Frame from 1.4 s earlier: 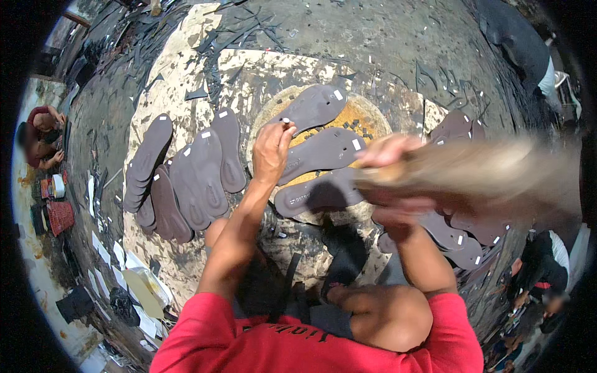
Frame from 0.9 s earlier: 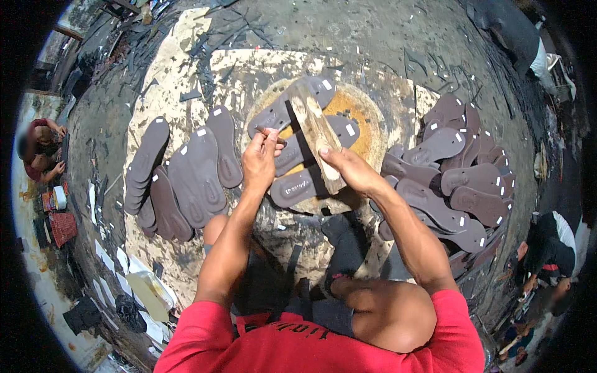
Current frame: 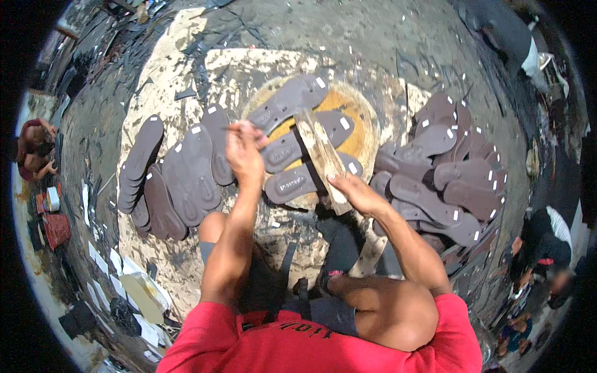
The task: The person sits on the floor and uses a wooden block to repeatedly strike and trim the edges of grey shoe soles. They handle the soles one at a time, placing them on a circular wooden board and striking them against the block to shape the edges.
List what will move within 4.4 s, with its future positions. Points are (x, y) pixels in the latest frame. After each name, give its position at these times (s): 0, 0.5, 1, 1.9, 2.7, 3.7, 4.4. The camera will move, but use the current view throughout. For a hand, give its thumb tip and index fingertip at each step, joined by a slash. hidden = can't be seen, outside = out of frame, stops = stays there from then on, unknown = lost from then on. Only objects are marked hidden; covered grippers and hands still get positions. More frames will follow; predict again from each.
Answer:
wooden block: (323, 160) (358, 130) (322, 162) (430, 199) (387, 165) (373, 149) (365, 137)
small metal hole punch: (237, 130) (276, 141) (295, 151) (295, 163) (286, 174) hidden (330, 171)
grey shoe sole: (285, 103) (285, 103) (285, 103) (285, 103) (285, 103) (285, 103) (319, 86)
grey shoe sole: (297, 145) (297, 145) (297, 145) (297, 145) (297, 145) (297, 145) (344, 101)
grey shoe sole: (306, 180) (306, 180) (306, 180) (306, 180) (306, 180) (320, 166) (331, 102)
left hand: (259, 127)/(263, 128) (286, 149)/(284, 147) (293, 156)/(290, 147) (292, 173)/(290, 168) (293, 181)/(290, 179) (287, 177)/(294, 148) (303, 136)/(300, 90)
right hand: (331, 177)/(328, 176) (368, 151)/(352, 163) (331, 193)/(330, 193) (359, 222)/(353, 188) (401, 197)/(379, 195) (356, 176)/(367, 163) (345, 159)/(351, 151)

